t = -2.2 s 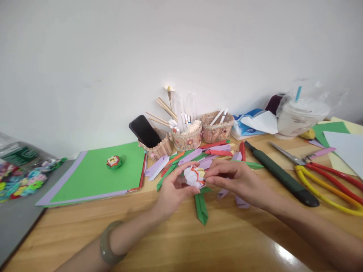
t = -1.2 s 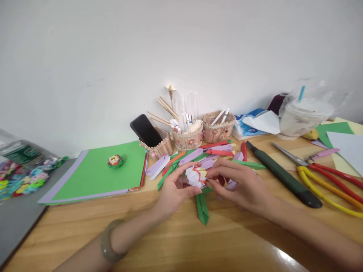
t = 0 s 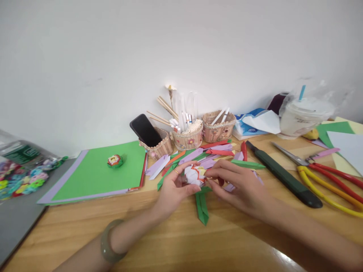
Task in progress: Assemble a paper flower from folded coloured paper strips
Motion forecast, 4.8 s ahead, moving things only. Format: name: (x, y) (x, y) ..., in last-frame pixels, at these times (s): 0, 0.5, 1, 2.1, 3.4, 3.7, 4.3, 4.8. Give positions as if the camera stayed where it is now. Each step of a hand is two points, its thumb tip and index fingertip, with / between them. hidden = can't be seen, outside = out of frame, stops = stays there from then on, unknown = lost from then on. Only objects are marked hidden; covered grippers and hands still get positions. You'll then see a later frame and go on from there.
right hand: (211, 179)/(203, 180) (207, 178)/(206, 183) (204, 178)/(204, 182) (208, 182)/(206, 188) (205, 184)/(210, 188) (204, 182)/(208, 186) (205, 179)/(207, 184) (205, 182)/(211, 188)

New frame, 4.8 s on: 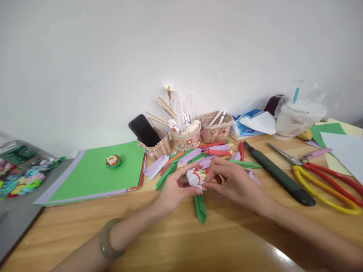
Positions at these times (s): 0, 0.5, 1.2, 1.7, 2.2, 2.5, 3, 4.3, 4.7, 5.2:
white, red and yellow paper flower: (196, 178) (190, 170) (191, 170) (195, 177) stops
left hand: (203, 192)/(199, 164) (196, 179)/(190, 158) (195, 182)/(192, 158) (192, 178)/(193, 167) (191, 176)/(191, 167) (192, 177)/(191, 167) (195, 179)/(192, 168) (196, 179)/(192, 169) (194, 177)/(192, 167) (198, 180)/(191, 169)
right hand: (203, 182)/(209, 187) (212, 174)/(199, 169) (212, 174)/(203, 170) (210, 175)/(204, 176) (207, 177)/(202, 177) (205, 177)/(201, 177) (205, 178)/(202, 183) (207, 178)/(204, 183) (208, 178)/(203, 182) (208, 176)/(204, 180)

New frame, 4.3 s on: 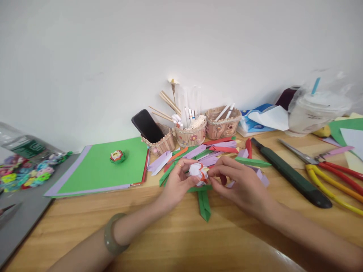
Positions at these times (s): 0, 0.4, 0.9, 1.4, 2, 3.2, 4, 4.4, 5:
left hand: (201, 176)/(197, 166) (199, 175)/(197, 165) (203, 178)/(196, 166) (203, 180)/(195, 164) (201, 178)/(195, 165) (205, 181)/(199, 155) (206, 183)/(199, 156) (205, 181)/(199, 156) (208, 187)/(201, 158)
right hand: (212, 176)/(209, 180) (214, 176)/(208, 180) (214, 174)/(210, 177) (207, 176)/(205, 184) (205, 177)/(209, 184) (209, 174)/(210, 180) (209, 176)/(209, 184) stops

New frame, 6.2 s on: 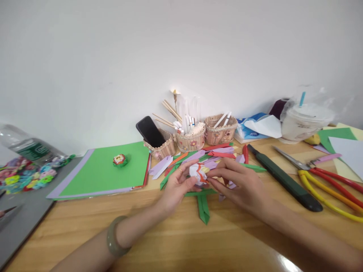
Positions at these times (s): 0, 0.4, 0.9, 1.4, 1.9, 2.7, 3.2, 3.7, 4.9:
left hand: (198, 177)/(197, 161) (195, 173)/(194, 161) (197, 179)/(198, 164) (194, 175)/(199, 172) (192, 174)/(199, 172) (189, 171)/(202, 174) (191, 175)/(201, 176) (195, 177)/(196, 170) (196, 176)/(199, 166)
right hand: (211, 176)/(207, 178) (213, 178)/(206, 174) (218, 172)/(207, 168) (214, 172)/(209, 172) (212, 173)/(209, 177) (212, 176)/(208, 179) (212, 182)/(213, 183) (211, 180)/(212, 181) (209, 177)/(211, 186)

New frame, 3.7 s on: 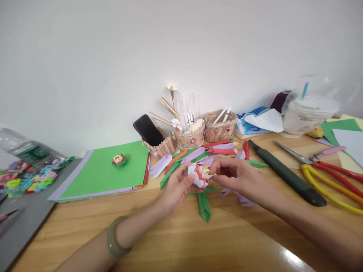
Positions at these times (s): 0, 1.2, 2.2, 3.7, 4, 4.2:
left hand: (194, 175)/(196, 167) (195, 174)/(198, 163) (203, 183)/(199, 161) (200, 179)/(198, 161) stops
right hand: (211, 177)/(212, 178) (209, 174)/(210, 183) (211, 174)/(210, 182) (213, 172)/(209, 176) (213, 170)/(210, 177) (211, 169)/(212, 183)

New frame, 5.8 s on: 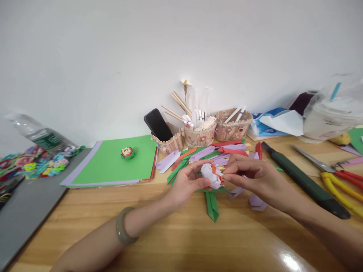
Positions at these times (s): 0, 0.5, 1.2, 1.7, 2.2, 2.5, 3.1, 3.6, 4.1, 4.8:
left hand: (213, 181)/(212, 162) (215, 183)/(213, 163) (214, 181)/(211, 162) (211, 176)/(210, 160) (214, 180)/(211, 161) (213, 178)/(210, 160) (208, 175)/(209, 160) (202, 167)/(214, 163) (215, 180)/(211, 160) (213, 182)/(209, 159)
right hand: (223, 175)/(223, 183) (221, 174)/(225, 184) (220, 173)/(224, 183) (227, 165)/(222, 167) (227, 172)/(222, 175) (230, 171)/(225, 168) (236, 174)/(223, 171) (226, 174)/(222, 177) (224, 177)/(219, 177) (223, 179)/(222, 185)

